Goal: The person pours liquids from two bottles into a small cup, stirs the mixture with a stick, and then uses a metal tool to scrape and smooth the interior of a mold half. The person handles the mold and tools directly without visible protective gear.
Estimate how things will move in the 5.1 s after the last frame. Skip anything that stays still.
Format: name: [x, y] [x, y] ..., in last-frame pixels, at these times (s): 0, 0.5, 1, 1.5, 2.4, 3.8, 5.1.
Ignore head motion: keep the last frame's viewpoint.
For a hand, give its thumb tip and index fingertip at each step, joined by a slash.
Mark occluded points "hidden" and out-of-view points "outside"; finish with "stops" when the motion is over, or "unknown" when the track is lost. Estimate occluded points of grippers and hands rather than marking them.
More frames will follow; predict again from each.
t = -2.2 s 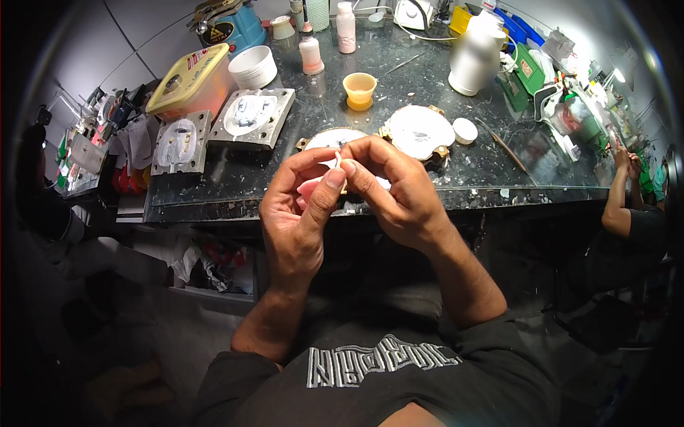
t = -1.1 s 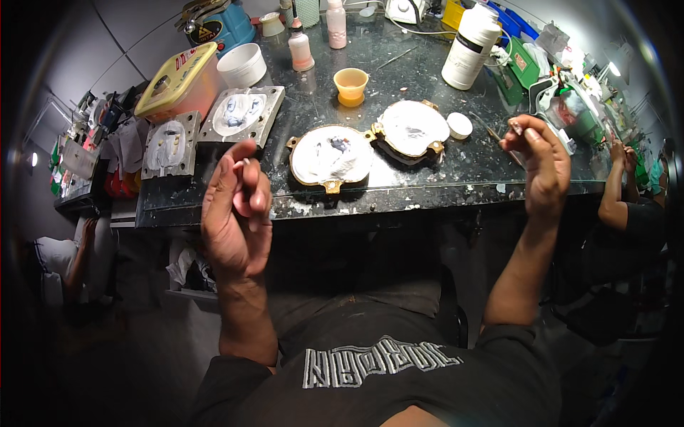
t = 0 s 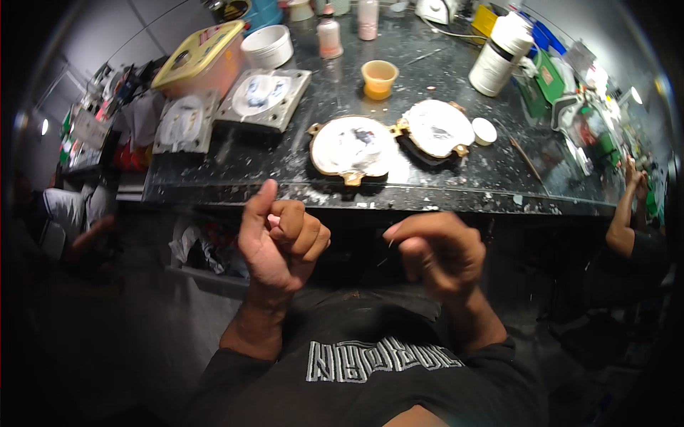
small yellow mixing cup: [378, 79] [378, 79] [378, 79] hidden hidden [430, 267] [375, 262]
left hand: [258, 181]/[269, 239] [352, 287]/[323, 234] [420, 289]/[429, 278] [515, 245]/[517, 240] [528, 266]/[519, 253] [409, 300]/[427, 244] [378, 263]/[378, 254]
right hand: [403, 245]/[396, 225] [309, 252]/[295, 258] [557, 334]/[554, 339] unknown

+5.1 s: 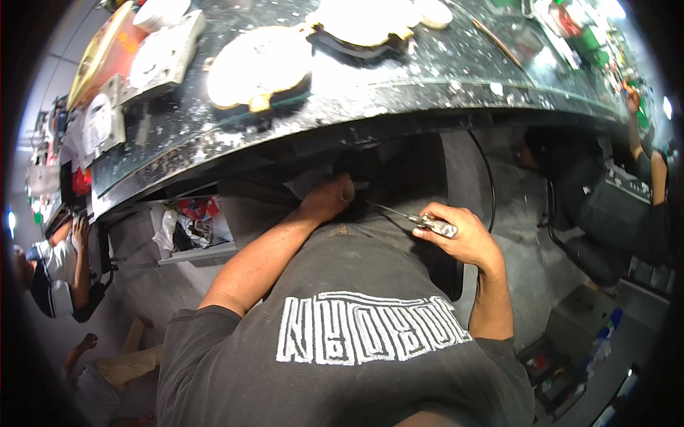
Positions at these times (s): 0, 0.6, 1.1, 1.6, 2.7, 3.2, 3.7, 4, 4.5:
small yellow mixing cup: [345, 191] [232, 256] outside outside stops
small metal scissors: [426, 222] [507, 151] [473, 139] hidden hidden hidden hidden hidden hidden
left hand: [348, 191]/[346, 181] [236, 295]/[244, 237] [270, 6]/outside outside/[127, 9] unknown
right hand: [419, 234]/[426, 223] [498, 149]/[498, 141] [463, 132]/[485, 126] [414, 211]/[430, 192] outside outside outside outside outside

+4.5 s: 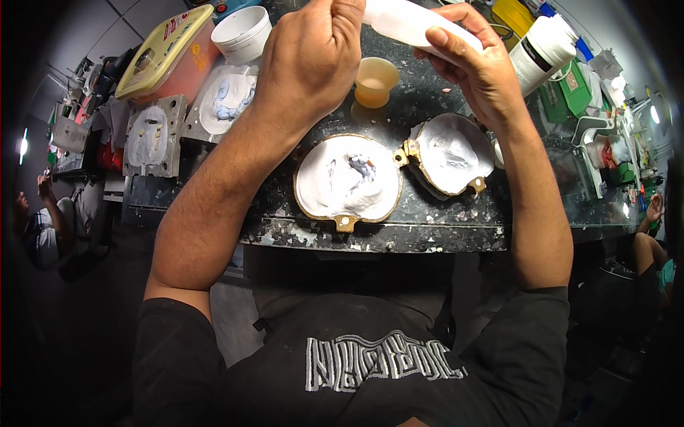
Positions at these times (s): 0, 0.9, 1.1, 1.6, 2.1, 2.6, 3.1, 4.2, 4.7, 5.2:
small yellow mixing cup: [374, 81] [374, 81] [374, 81] [374, 81] [374, 81] [382, 91] [391, 96] stops
small bottle of pink powder: [417, 23] [435, 25] [434, 32] [435, 42] [433, 43] [425, 49] [434, 48] [440, 48] [433, 48] [433, 50]
left hand: outside [344, 40]/[320, 51] [355, 44]/[338, 56] [356, 45]/[353, 72] [334, 22]/[338, 63] [386, 113]/[361, 74] [386, 118]/[372, 75] [380, 118]/[368, 75] [384, 118]/[368, 75] [393, 121]/[371, 70]
right hand: [423, 34]/[426, 23] [470, 14]/[449, 27] [454, 17]/[449, 30] [418, 50]/[430, 24] [415, 53]/[422, 33] [408, 57]/[416, 38] [414, 52]/[423, 32] [426, 49]/[435, 36] [422, 41]/[430, 31] [442, 24]/[443, 53]

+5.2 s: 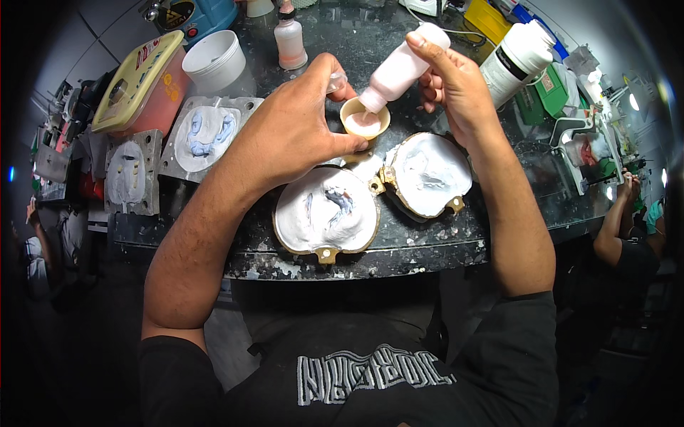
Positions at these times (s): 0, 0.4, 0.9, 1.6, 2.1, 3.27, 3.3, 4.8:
small yellow mixing cup: [364, 121] [367, 125] [367, 125] [367, 125] [367, 125] [367, 125] [367, 125] [355, 103]
small bottle of pink powder: [404, 67] [400, 76] [413, 42] [399, 32] [395, 30] [417, 22] [417, 23] [325, 38]
small translucent bottle cap: [336, 82] [316, 58] [380, 18] [388, 1] outside outside outside [325, 4]
large white labeled bottle: [515, 64] [515, 64] [515, 64] [515, 64] [515, 64] [515, 64] [515, 64] [493, 61]
left hand: [367, 145]/[342, 94] [319, 40]/[333, 69] [388, 20]/[389, 19] [393, 12]/outside [386, 12]/outside outside outside [362, 122]/[357, 78]
right hand: [412, 41]/[414, 69] [419, 45]/[416, 76] [440, 37]/[413, 50] [440, 33]/[403, 39] [438, 31]/[401, 38] [438, 34]/[443, 7] [439, 33]/[439, 7] [462, 75]/[489, 33]

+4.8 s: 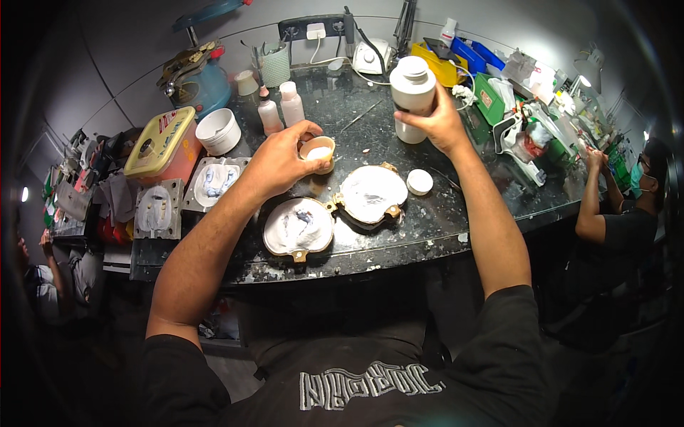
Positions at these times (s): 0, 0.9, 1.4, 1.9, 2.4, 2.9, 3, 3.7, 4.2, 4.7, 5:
small yellow mixing cup: [317, 154] [326, 162] [328, 164] [328, 165] [323, 164] [324, 166] [325, 166] [323, 167] stops
large white labeled bottle: [413, 99] [366, 116] [357, 97] [352, 90] [349, 90] [350, 95] [350, 95] [347, 96] [353, 116] [393, 94] [384, 90]
left hand: [326, 167]/[319, 136] [335, 182]/[323, 159] [336, 184]/[321, 159] [335, 185]/[323, 159] [332, 186]/[325, 164] [329, 182]/[320, 160] [329, 182]/[319, 160] [331, 181]/[317, 161] [332, 187]/[315, 163] [330, 186]/[318, 162] [326, 186]/[307, 149]
right hand: [395, 117]/[414, 77] [379, 130]/[343, 110] [374, 108]/[332, 109] [369, 102]/[327, 107] [367, 104]/[324, 107] [373, 106]/[327, 111] [374, 107]/[326, 111] [372, 107]/[324, 112] [374, 128]/[337, 110] [384, 102]/[398, 71] [449, 180]/[465, 170]

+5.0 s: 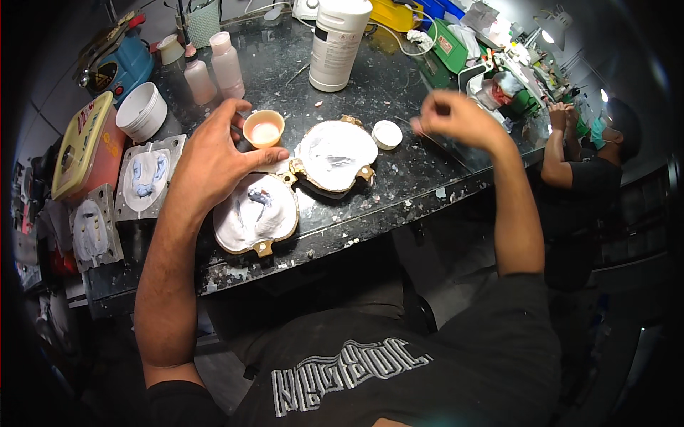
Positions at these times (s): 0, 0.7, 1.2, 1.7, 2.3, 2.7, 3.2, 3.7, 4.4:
double-ended metal spatula with wooden handle: [436, 141] [459, 143] [433, 151] [405, 113] [228, 48] [240, 36] [297, 44] [289, 79] [281, 79]
left hand: [276, 154]/[247, 112] [449, 183]/[453, 193] [402, 106]/[389, 101] [318, 76]/[326, 125] [145, 76]/[159, 84] [160, 44]/[181, 70] [225, 104]/[211, 75] [278, 149]/[264, 114] [279, 149]/[263, 112]
right hand: [415, 131]/[430, 118] [490, 130]/[462, 130] [457, 187]/[405, 142] [436, 110]/[386, 102] [193, 48]/[183, 60] [237, 23]/[214, 38] [278, 52]/[278, 54] [272, 95]/[280, 89] [261, 92]/[271, 89]

